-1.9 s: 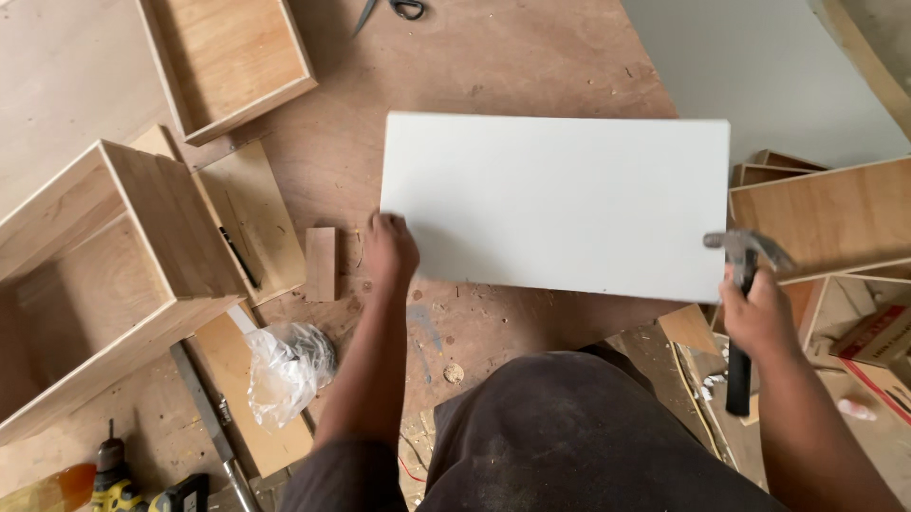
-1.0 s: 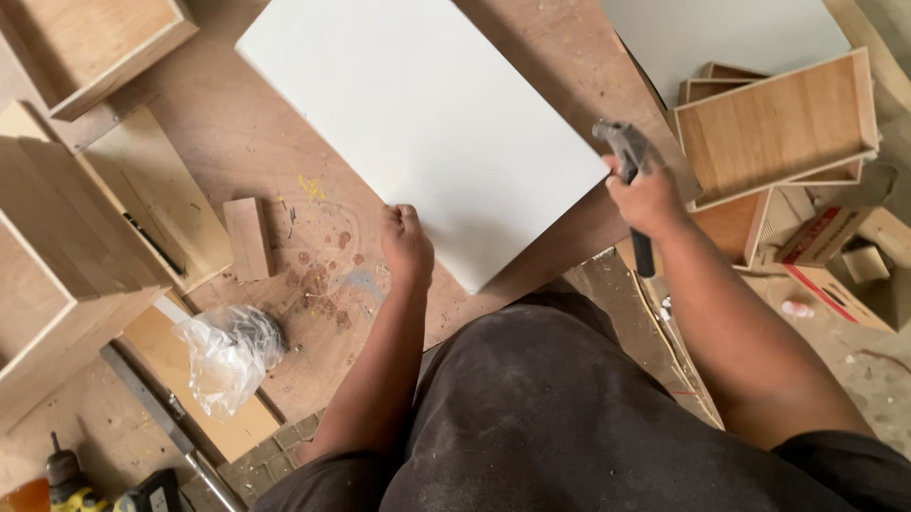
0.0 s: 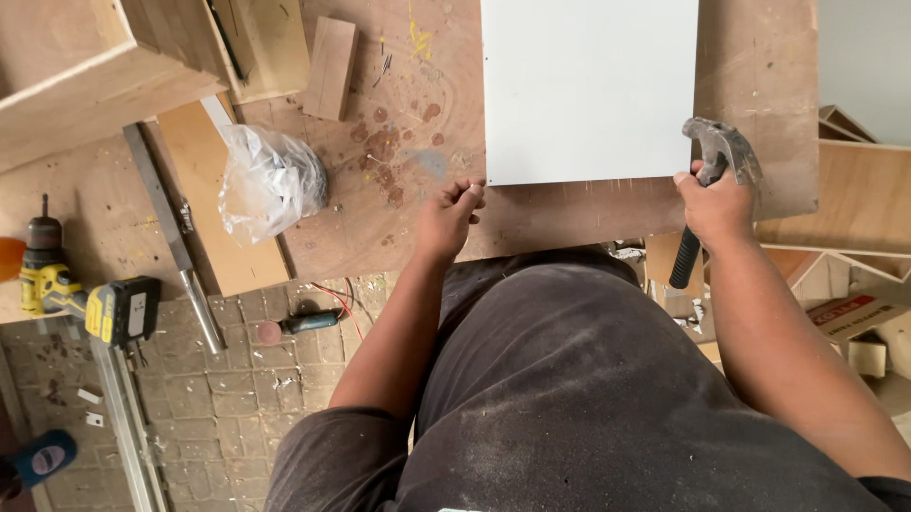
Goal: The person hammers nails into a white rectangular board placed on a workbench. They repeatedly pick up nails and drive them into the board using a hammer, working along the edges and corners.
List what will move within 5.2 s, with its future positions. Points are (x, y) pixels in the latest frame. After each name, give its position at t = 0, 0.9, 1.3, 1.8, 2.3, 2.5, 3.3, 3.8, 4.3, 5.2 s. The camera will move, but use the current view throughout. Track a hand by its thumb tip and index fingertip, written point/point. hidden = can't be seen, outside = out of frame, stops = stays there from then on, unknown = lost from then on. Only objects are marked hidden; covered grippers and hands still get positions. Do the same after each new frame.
white rectangular board: (591, 78) (582, 107) stops
claw hammer with black handle: (710, 178) (706, 202) (638, 211) (588, 203) (581, 206) (575, 201) (577, 205) (596, 205) (577, 204) (627, 215)
small nail: (481, 185) hidden hidden (548, 180) stops
left hand: (478, 188)/(486, 186) (538, 178)/(533, 181) (545, 180)/(541, 180) (546, 183)/(543, 179) (547, 183)/(543, 178) (545, 185)/(541, 178) (541, 192)/(536, 164) (538, 194)/(535, 165) (522, 199)/(534, 159) (380, 66)/(377, 61)
right hand: (682, 175)/(690, 172) (678, 193)/(678, 210) (621, 216)/(620, 214) (577, 213)/(585, 199) (572, 223)/(586, 207) (548, 208)/(561, 193) (566, 220)/(581, 202) (584, 220)/(600, 195) (565, 214)/(578, 193) (614, 227)/(636, 204)

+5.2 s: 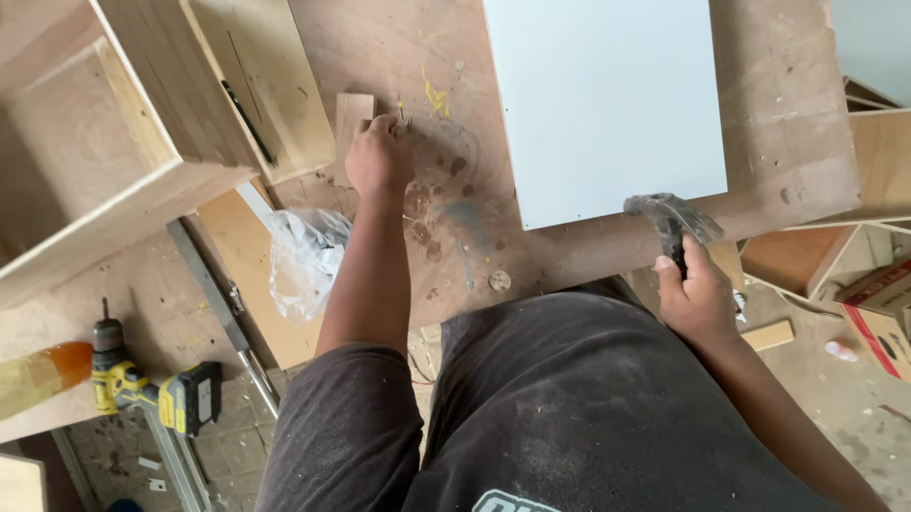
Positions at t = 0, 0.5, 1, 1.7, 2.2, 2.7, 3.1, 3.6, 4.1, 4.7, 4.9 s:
claw hammer with black handle: (673, 245) (699, 245) (772, 277) (755, 282) (789, 272) (790, 260) (801, 271) (805, 255) (774, 237) (778, 226) (763, 227)
left hand: (400, 130)/(395, 124) (401, 119)/(400, 117) (651, 192)/(660, 186) (678, 199)/(680, 192) (690, 190)/(695, 179) (703, 188)/(706, 185) (730, 186)/(727, 187) (725, 186)/(725, 184) (715, 185)/(716, 180) stops
right hand: (662, 259)/(679, 231) (687, 256)/(700, 233) (766, 276)/(760, 263) (750, 284)/(752, 265) (781, 271)/(778, 255) (783, 264)/(781, 243) (794, 274)/(790, 256) (795, 260)/(791, 238) (765, 245)/(781, 222) (765, 242)/(782, 217) (752, 244)/(773, 222)

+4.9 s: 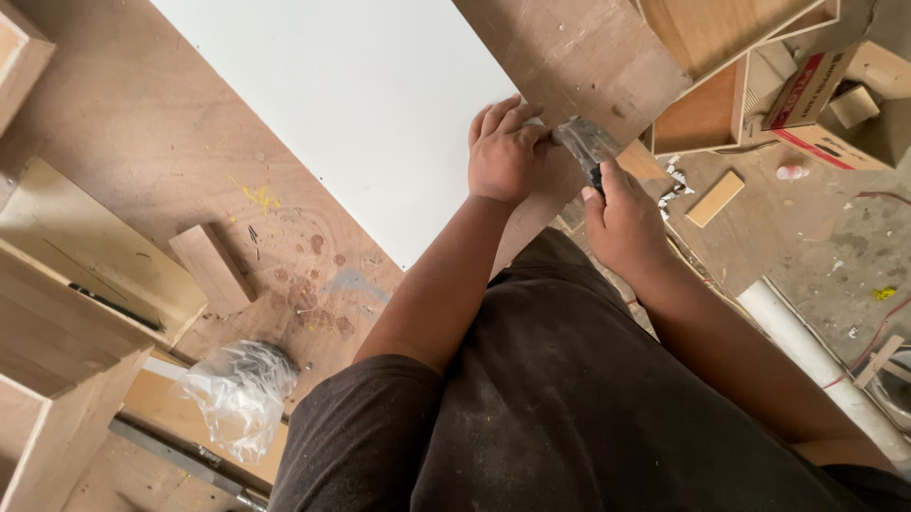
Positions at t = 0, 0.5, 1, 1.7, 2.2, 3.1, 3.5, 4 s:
claw hammer with black handle: (594, 171) (588, 173) (610, 169) (590, 167) (593, 166) (622, 205) (622, 210) (624, 229)
left hand: (549, 140)/(546, 132) (555, 154)/(540, 130) (558, 157)/(537, 132) (557, 170)/(536, 90) (464, 226)/(434, 185) (241, 246)/(257, 250) (238, 230)/(253, 234) (413, 201)/(418, 191)
right hand: (591, 192)/(601, 160) (584, 194)/(600, 159) (604, 190)/(610, 156) (586, 183)/(598, 152) (571, 168)/(595, 168) (597, 215)/(599, 205) (597, 220)/(596, 214) (598, 234)/(594, 230)

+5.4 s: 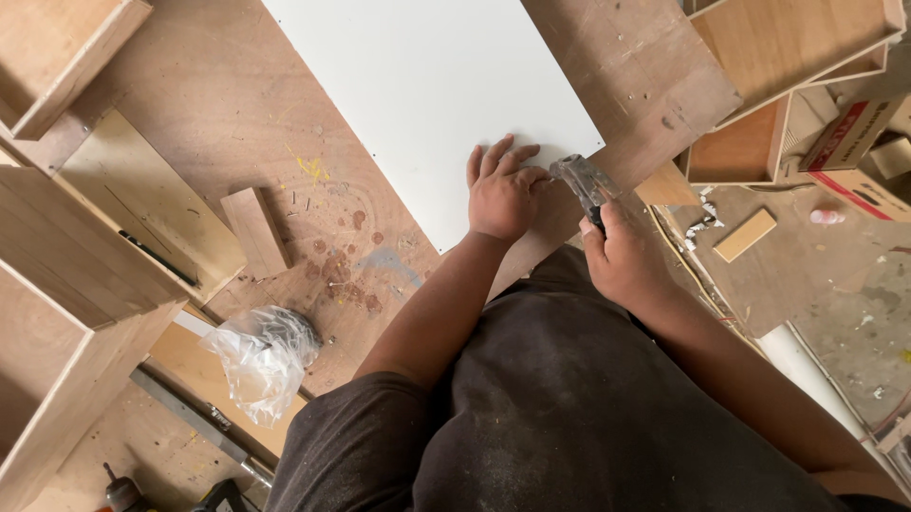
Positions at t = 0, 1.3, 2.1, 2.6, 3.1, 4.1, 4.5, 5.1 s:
white rectangular board: (430, 85) (430, 85) (430, 85) (407, 34) (475, 87) (489, 78) (497, 77) (497, 77)
claw hammer with black handle: (592, 206) (591, 199) (593, 192) (612, 120) (634, 184) (726, 86) (735, 81) (714, 101)
small nail: (549, 176) (334, 212) stops
left hand: (545, 180)/(545, 177) (545, 192)/(534, 155) (538, 202)/(530, 151) (406, 158)/(377, 168) (349, 100)/(346, 103) (342, 258)/(335, 242) (295, 219)/(305, 216) (349, 285)/(349, 270)
right hand: (589, 224)/(594, 214) (587, 218)/(596, 206) (579, 212)/(595, 207) (590, 115)/(606, 121) (609, 185)/(603, 202) (690, 106)/(716, 85) (696, 98)/(729, 100) (679, 122)/(679, 125)

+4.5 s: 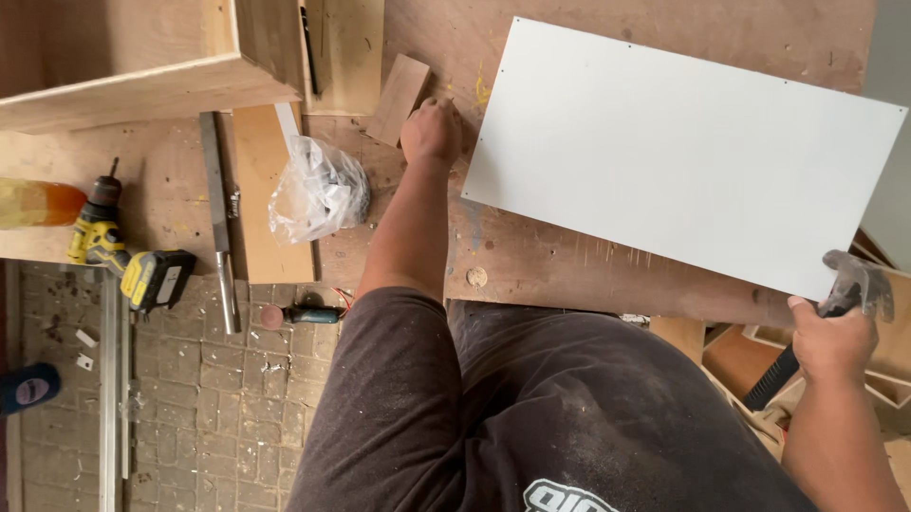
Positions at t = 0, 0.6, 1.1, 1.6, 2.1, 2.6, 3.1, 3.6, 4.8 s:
claw hammer with black handle: (836, 310) (826, 307) (616, 269) (563, 251) (541, 240) (550, 234) stops
small nail: hidden (457, 186) (509, 200) (561, 213) (564, 216) stops
left hand: (444, 117)/(450, 123) (447, 198)/(455, 188) (517, 211)/(517, 204) (520, 209)/(519, 206) (519, 211)/(519, 206) (514, 213)/(517, 203) (517, 209)/(516, 207) stops
right hand: (797, 297)/(816, 320) (786, 299)/(784, 302) (600, 268)/(598, 277) (550, 254)/(549, 253) (532, 242)/(544, 227) (541, 246)/(539, 240) (546, 245)/(542, 239) (548, 246)/(543, 241) (543, 248)/(552, 234)

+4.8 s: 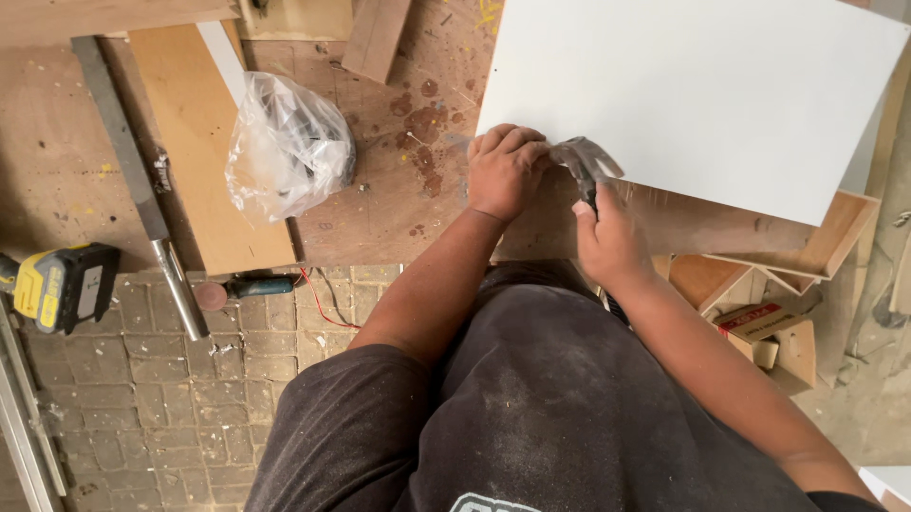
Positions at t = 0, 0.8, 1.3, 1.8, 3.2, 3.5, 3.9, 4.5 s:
white rectangular board: (686, 91) (686, 91) (665, 107) (638, 155) (607, 175) (609, 171) (605, 162) (604, 176)
claw hammer with black handle: (589, 191) (634, 183) (734, 191) (706, 245) (626, 261) (635, 256) (627, 251) (612, 263)
small nail: (549, 158) (556, 180) stops
left hand: (548, 158)/(546, 153) (530, 160)/(520, 127) (508, 194)/(485, 179) (515, 287)/(517, 268) (529, 277)/(517, 259) (528, 271)/(524, 241) (524, 260)/(516, 232) (519, 273)/(515, 258)
right hand: (584, 201)/(589, 184) (605, 195)/(624, 189) (717, 193)/(726, 193) (657, 252)/(664, 229) (617, 271)/(610, 263) (625, 261)/(625, 256) (613, 256)/(611, 248) (601, 274)/(596, 264)

